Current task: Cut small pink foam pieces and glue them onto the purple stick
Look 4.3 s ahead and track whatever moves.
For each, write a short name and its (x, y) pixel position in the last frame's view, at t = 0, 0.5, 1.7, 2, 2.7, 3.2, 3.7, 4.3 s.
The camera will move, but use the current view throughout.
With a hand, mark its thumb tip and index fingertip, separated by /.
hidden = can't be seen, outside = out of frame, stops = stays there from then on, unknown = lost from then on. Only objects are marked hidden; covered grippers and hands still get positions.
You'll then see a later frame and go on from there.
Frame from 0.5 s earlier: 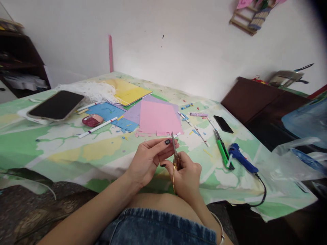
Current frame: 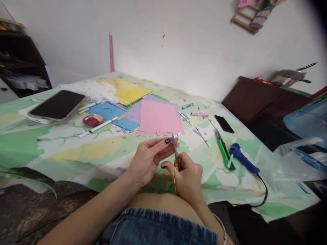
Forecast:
gold-handled scissors: (177, 157) (177, 157) (178, 161) stops
left hand: (171, 140)/(174, 140) (169, 139)/(172, 139) (168, 141)/(170, 142) (167, 142)/(170, 142) (166, 140)/(167, 141) stops
right hand: (165, 157)/(178, 170) (165, 158)/(178, 171) (162, 169)/(179, 169) (163, 170)/(179, 169) (164, 172)/(179, 175) (164, 169)/(178, 173) stops

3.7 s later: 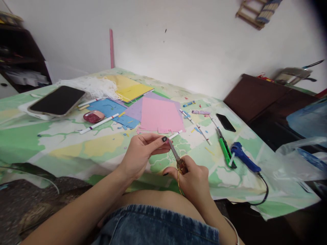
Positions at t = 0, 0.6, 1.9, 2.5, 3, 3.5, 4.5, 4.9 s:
gold-handled scissors: (179, 161) (180, 161) (194, 156) (191, 139) (197, 142) stops
small pink foam piece: (168, 140) (168, 140) (162, 139) (157, 119) (148, 117) (148, 122) hidden hidden
purple stick with dark dots: (201, 112) (201, 112) (201, 112) (201, 112) hidden hidden (150, 118) (152, 119)
left hand: (167, 138)/(168, 140) (167, 138)/(168, 139) (162, 137)/(163, 138) (159, 119)/(157, 118) (149, 113)/(146, 113) (149, 119)/(145, 117) (137, 105)/(133, 107) (142, 105)/(137, 106)
right hand: (166, 164)/(179, 170) (167, 165)/(180, 170) (187, 160)/(196, 163) (194, 138)/(194, 138) (193, 106)/(196, 107) unknown

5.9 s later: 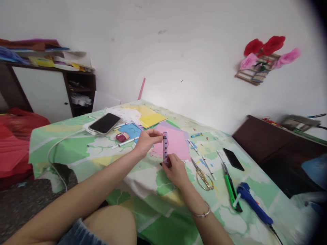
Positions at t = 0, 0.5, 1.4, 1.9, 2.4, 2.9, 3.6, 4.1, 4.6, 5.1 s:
purple stick with dark dots: (165, 148) (162, 152) (166, 155) stops
blue hot glue gun: (250, 200) (250, 200) (250, 200) (248, 197) (248, 197) (264, 186) (175, 152) (173, 152) (187, 171) (184, 171)
left hand: (166, 137)/(162, 136) (167, 139)/(166, 134) (171, 144)/(171, 141) (169, 145)/(170, 144) (165, 144)/(165, 143) (165, 144)/(164, 145) (163, 144)/(161, 145) (162, 144)/(162, 145) (164, 145)/(164, 147) (166, 147)/(166, 149)
right hand: (164, 163)/(165, 161) (157, 167)/(162, 166) (198, 158)/(199, 154) (247, 204)/(252, 197) (250, 204)/(250, 200) (244, 186)/(250, 188) (161, 155)/(168, 152) (162, 154)/(168, 152) (176, 171)/(175, 173) (173, 170)/(175, 176)

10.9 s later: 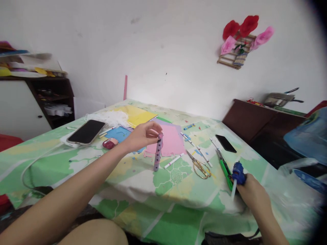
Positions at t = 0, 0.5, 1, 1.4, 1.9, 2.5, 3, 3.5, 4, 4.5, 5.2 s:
small pink foam piece: (161, 137) (159, 136) (159, 136) (162, 137) (161, 137) (161, 137) (161, 137) hidden hidden hidden (170, 142)
purple stick with dark dots: (158, 153) (156, 153) (156, 152) (158, 153) (156, 154) (156, 154) (155, 152) (159, 146) (160, 145) stops
blue hot glue gun: (239, 174) (240, 172) (241, 171) (249, 180) stops
left hand: (162, 140)/(162, 133) (159, 135)/(158, 133) (157, 136)/(158, 133) (160, 138)/(160, 134) (158, 137)/(157, 135) (159, 137)/(158, 136) (160, 136)/(159, 133) (159, 138)/(159, 129) (163, 149)/(162, 146) stops

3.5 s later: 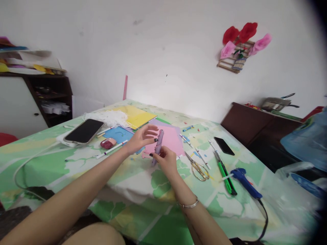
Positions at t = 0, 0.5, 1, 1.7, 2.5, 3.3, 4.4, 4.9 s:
small pink foam piece: hidden hidden hidden (169, 143) (164, 139) (157, 148) (165, 140) (163, 142)
purple stick with dark dots: (158, 147) (158, 146) (158, 145) (159, 144) (154, 140) (155, 142) stops
left hand: (158, 139)/(158, 130) (162, 150)/(161, 147) (160, 150)/(159, 146) (160, 150)/(159, 148) (159, 147)/(158, 141) (160, 153)/(158, 145) (159, 147)/(161, 143) (160, 147)/(161, 145)
right hand: (151, 153)/(156, 155) (154, 154)/(154, 150) (168, 145)/(173, 133) (171, 141)/(167, 142) (164, 146)/(164, 142) (156, 153)/(157, 148) (166, 143)/(163, 143) (163, 145)/(159, 145)

